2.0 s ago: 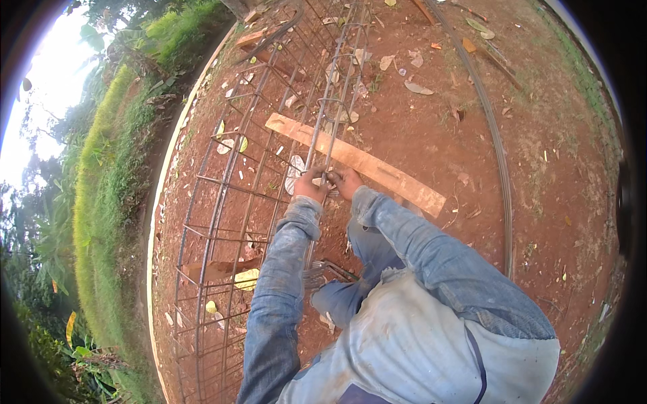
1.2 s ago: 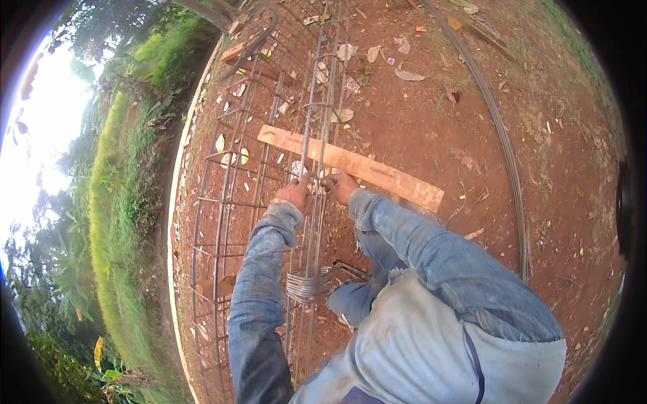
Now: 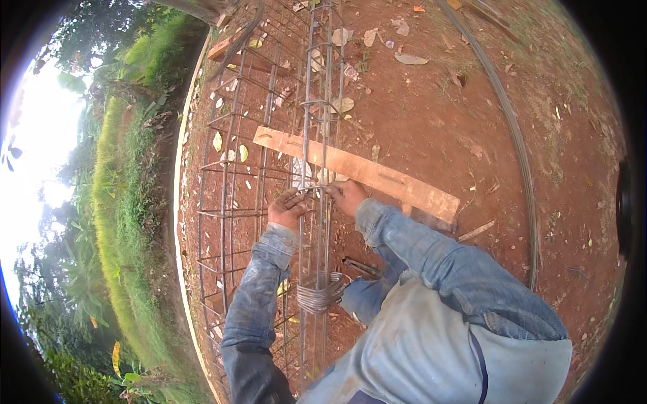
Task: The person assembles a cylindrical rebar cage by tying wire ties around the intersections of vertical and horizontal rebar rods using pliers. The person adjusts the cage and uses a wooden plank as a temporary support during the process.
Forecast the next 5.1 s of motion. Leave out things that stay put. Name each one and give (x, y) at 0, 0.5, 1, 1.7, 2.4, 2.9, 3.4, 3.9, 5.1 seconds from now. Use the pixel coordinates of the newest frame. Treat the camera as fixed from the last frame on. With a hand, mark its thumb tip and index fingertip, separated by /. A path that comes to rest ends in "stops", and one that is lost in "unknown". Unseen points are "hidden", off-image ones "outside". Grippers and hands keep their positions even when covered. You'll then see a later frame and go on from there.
long pincer pliers with green handles: (361, 267) (361, 267) (361, 267) (361, 267) (361, 267) (361, 267) hidden hidden (360, 120)
square steel stirrup ring: (315, 190) (320, 188) (316, 184) (316, 180) (317, 189) (318, 198) (305, 205) stops
left hand: (306, 207)/(300, 190) (319, 193)/(312, 182) (333, 191)/(326, 177) (335, 178)/(327, 170) (323, 175)/(315, 174) (308, 198)/(301, 195) (434, 388)/(434, 390) (383, 361)/(381, 361) (337, 145)/(365, 144)
right hand: (328, 191)/(327, 190) (332, 189)/(330, 187) (349, 192)/(350, 189) (364, 211)/(353, 205) (336, 198)/(333, 183) (349, 238)/(348, 219) (383, 267)/(384, 263) (367, 275)/(372, 270) (332, 147)/(335, 136)

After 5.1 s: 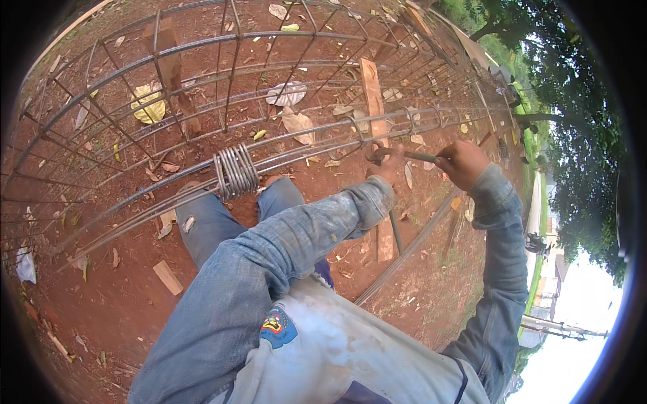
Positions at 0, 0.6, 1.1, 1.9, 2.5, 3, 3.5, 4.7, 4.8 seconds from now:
long pincer pliers with green handles: (404, 159) (403, 156) (411, 158) (413, 153) (402, 157) (405, 148) (399, 150) (394, 166) (402, 169)
left hand: (395, 147)/(385, 165) (397, 140)/(395, 155) (400, 139)/(404, 155) (403, 133)/(396, 149) (433, 212)/(441, 187) (352, 154)/(346, 113) (352, 151)/(345, 114) (420, 196)/(433, 178) (423, 184)/(430, 171)
right hand: (439, 164)/(440, 163) (435, 164)/(435, 155) (443, 193)/(440, 156) (453, 171)/(450, 157) (443, 180)/(443, 175) (437, 157)/(441, 150) (431, 160)/(432, 153) (429, 190)/(425, 195) (430, 190)/(436, 187)

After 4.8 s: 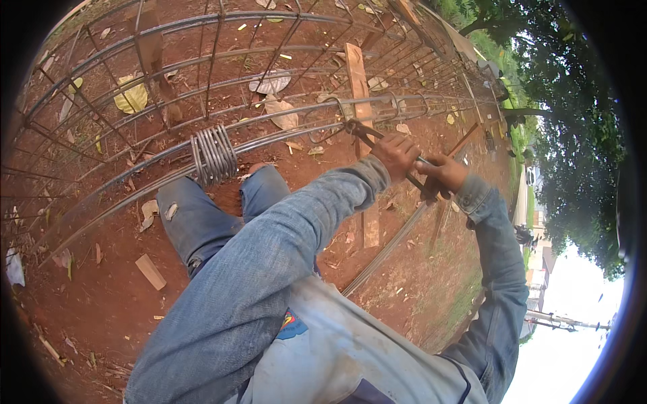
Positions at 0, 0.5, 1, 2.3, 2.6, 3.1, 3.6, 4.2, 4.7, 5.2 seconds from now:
long pincer pliers with green handles: (388, 149) (383, 140) (385, 127) (394, 132) (401, 140) (379, 89) (319, 194) (388, 152) (370, 134) (377, 137)
left hand: (410, 165)/(417, 151) (412, 161)/(420, 138) (417, 144)/(420, 119) (398, 107)/(402, 78) (401, 154)/(418, 112) (407, 70)/(401, 80) (254, 193)/(272, 187) (283, 259)/(270, 248) (258, 240)/(259, 242) (267, 229)/(271, 232)
right hand: (418, 170)/(423, 168) (428, 170)/(426, 156) (427, 144)/(430, 117) (425, 146)/(429, 137) (417, 143)/(419, 149) (473, 142)/(484, 112) (307, 223)/(301, 235) (378, 173)/(370, 159) (361, 148)/(375, 138) (298, 226)/(297, 206)

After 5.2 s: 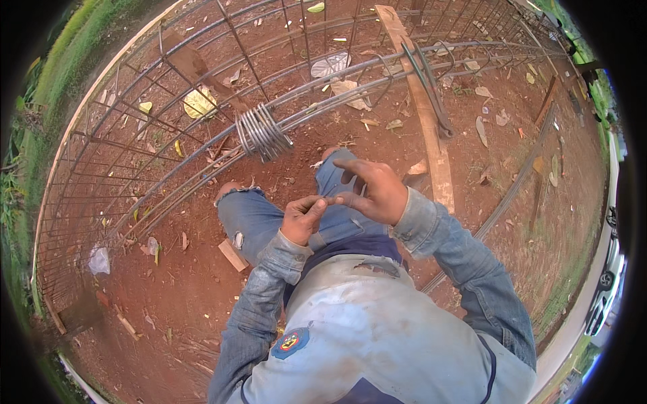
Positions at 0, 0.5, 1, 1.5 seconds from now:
left hand: (322, 201)/(330, 205) (320, 230)/(322, 234) (257, 161)/(224, 143) (269, 147)/(245, 117)
right hand: (345, 192)/(343, 170) (335, 215)/(335, 196) (313, 121)/(339, 57) (308, 119)/(337, 57)

